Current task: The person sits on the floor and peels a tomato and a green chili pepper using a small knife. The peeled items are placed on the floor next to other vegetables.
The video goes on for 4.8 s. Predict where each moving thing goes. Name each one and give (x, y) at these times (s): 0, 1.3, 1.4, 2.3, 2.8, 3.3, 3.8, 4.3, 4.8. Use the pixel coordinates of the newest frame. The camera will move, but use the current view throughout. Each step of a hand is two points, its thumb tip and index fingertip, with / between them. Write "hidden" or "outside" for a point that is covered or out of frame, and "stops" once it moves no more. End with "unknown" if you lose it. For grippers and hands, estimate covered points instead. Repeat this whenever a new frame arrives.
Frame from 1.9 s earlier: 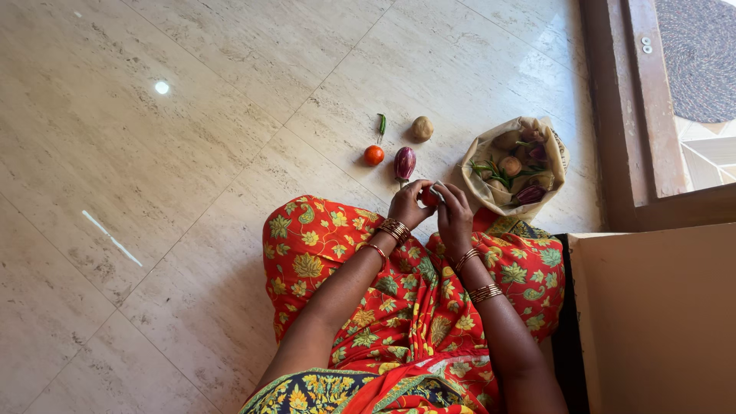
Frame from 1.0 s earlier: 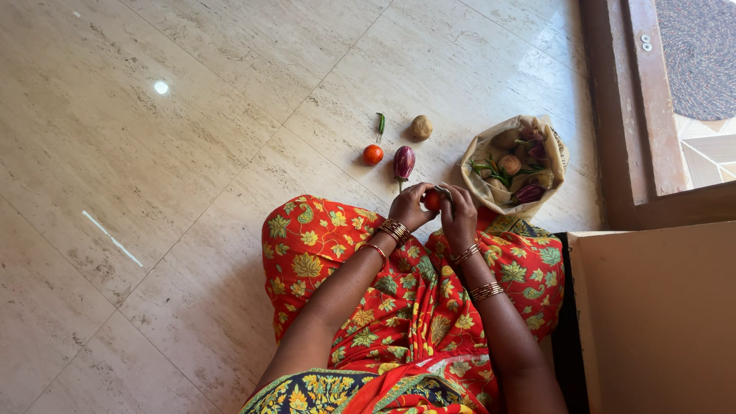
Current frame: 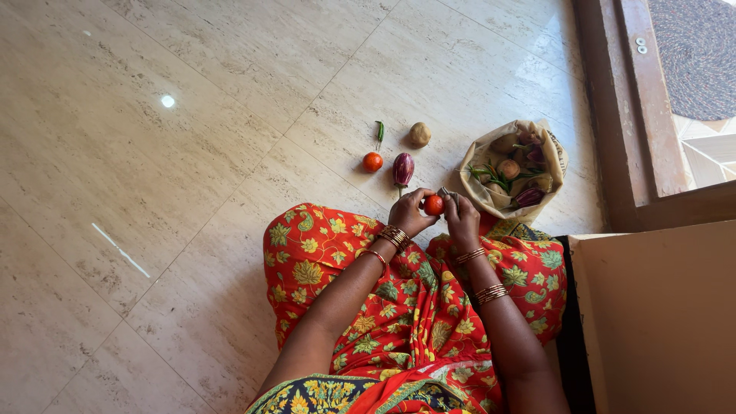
red tomato: (434, 205) hidden hidden hidden (427, 202) (425, 199) stops
small grey cloth: (444, 194) (421, 202) (422, 198) (422, 197) (437, 195) (434, 190) (432, 189) (441, 193) (421, 198)
left hand: (438, 216)/(432, 194) (436, 209)/(427, 188) (434, 210)/(426, 189) (430, 207)/(425, 187) (432, 212)/(427, 189) (433, 208)/(427, 185) (433, 205)/(423, 183) (435, 206)/(424, 185) (431, 202)/(422, 186)
right hand: (447, 197)/(446, 195) (431, 209)/(429, 194) (433, 210)/(426, 198) (429, 212)/(420, 199) (442, 204)/(438, 191) (439, 204)/(435, 191) (437, 204)/(434, 191) (443, 200)/(441, 187) (430, 210)/(425, 195)

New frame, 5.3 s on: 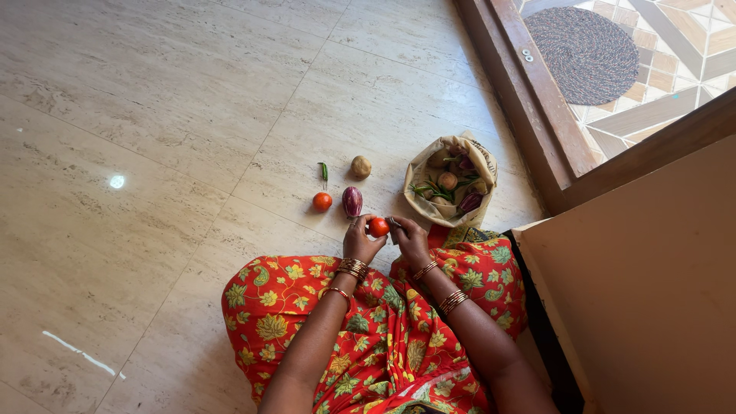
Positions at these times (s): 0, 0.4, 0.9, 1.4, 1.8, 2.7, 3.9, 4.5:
small grey cloth: (392, 223) (369, 227) (394, 223) (372, 228) (392, 222) (390, 223) (378, 225) (374, 227)
right hand: (396, 227)/(391, 216) (377, 239)/(369, 228) (395, 224)/(391, 215) (384, 236)/(378, 223) (396, 227)/(389, 217) (396, 227)/(389, 216) (387, 238)/(380, 226) (386, 241)/(375, 228)

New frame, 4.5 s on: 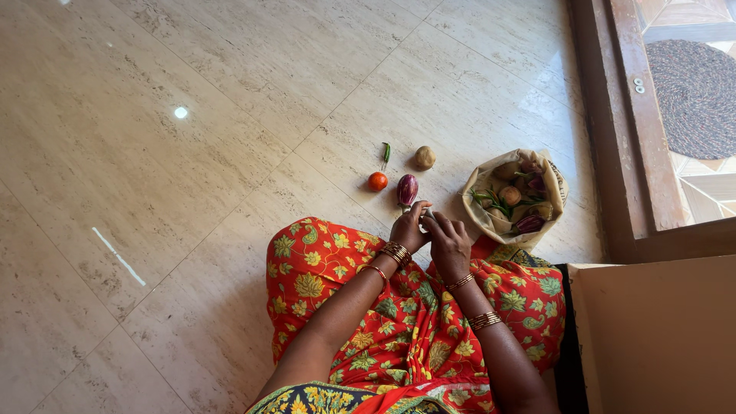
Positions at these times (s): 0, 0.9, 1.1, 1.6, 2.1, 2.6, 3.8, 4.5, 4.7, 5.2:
small grey cloth: (425, 216) (423, 217) (438, 214) (425, 215) (446, 217) (427, 214) (443, 219) (430, 217) (443, 219) (426, 224)
right hand: (433, 233)/(426, 217) (430, 232)/(422, 217) (444, 221)/(440, 209) (434, 229)/(428, 216) (449, 221)/(444, 212) (433, 230)/(427, 217) (446, 222)/(441, 212) (437, 225)/(435, 212) (445, 225)/(445, 216) (435, 229)/(432, 217)

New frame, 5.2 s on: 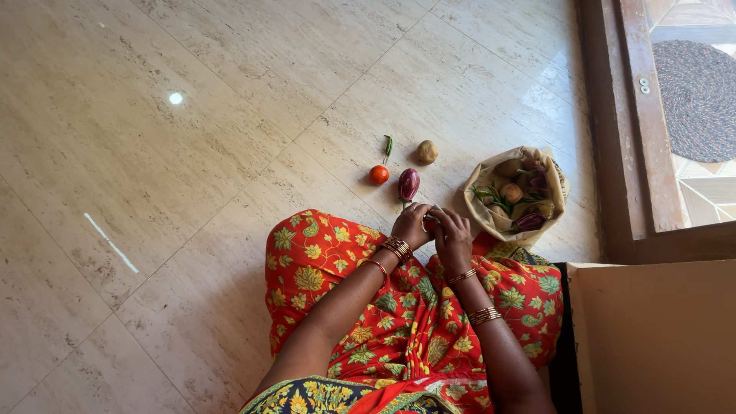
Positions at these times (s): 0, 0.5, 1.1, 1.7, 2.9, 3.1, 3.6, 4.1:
small grey cloth: (428, 220) (427, 216) (448, 215) (448, 215) (446, 215) (427, 214) (451, 217) (430, 214)
right hand: (437, 225)/(435, 212) (435, 228)/(432, 215) (450, 219)/(449, 208) (449, 221)/(449, 210) (448, 221)/(447, 209) (434, 229)/(428, 215) (453, 222)/(448, 213) (436, 230)/(430, 216)

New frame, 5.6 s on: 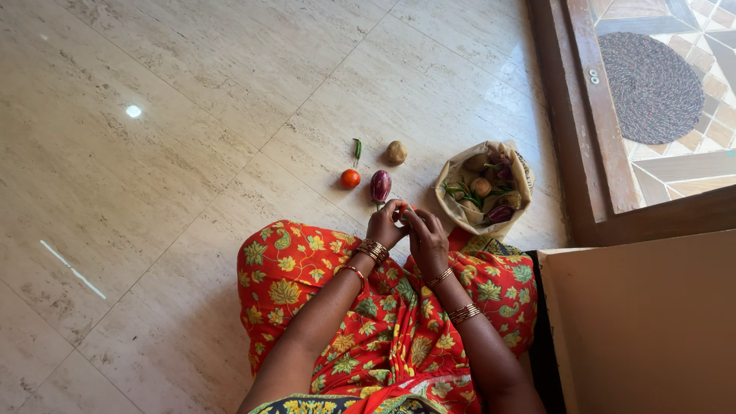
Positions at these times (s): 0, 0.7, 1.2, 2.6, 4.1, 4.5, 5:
red tomato: (403, 212) (408, 215) (408, 216) (412, 211) stops
small grey cloth: (399, 217) (419, 214) (422, 212) (407, 216) (411, 216) (433, 211) (407, 216)
right hand: (411, 226)/(408, 213) (422, 219)/(422, 206) (425, 213)/(426, 204) (413, 227)/(410, 211) (416, 228)/(414, 213) (434, 214)/(430, 213) (410, 227)/(409, 214)

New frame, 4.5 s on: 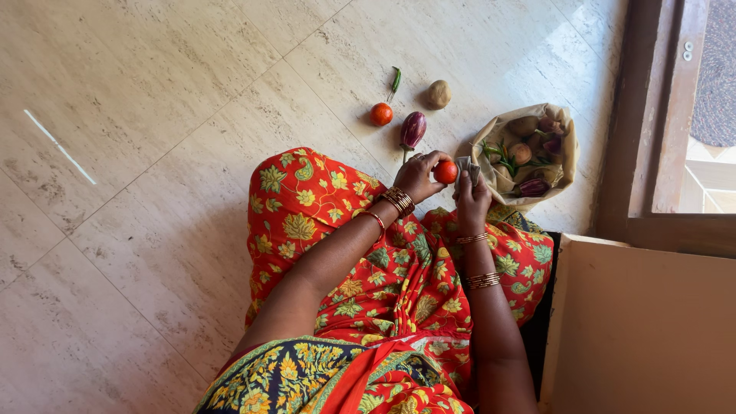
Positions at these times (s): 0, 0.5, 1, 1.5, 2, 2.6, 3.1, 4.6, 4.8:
red tomato: (445, 171) (447, 168) (441, 172) (440, 172) (437, 172) stops
small grey cloth: (465, 168) (439, 169) (461, 171) (459, 166) (438, 171) (453, 166) (456, 166) (446, 163) (452, 171)
left hand: (446, 182)/(448, 160) (440, 178)/(443, 154) (441, 185)/(443, 161) (440, 185)/(443, 161) (441, 180)/(437, 159) stops
right hand: (466, 172)/(460, 170) (439, 182)/(442, 167) (461, 174)/(457, 171) (457, 171)/(455, 169) (440, 178)/(444, 166) (451, 173)/(452, 168) (453, 173)/(452, 169) (446, 171)/(452, 161) (453, 171)/(444, 173)

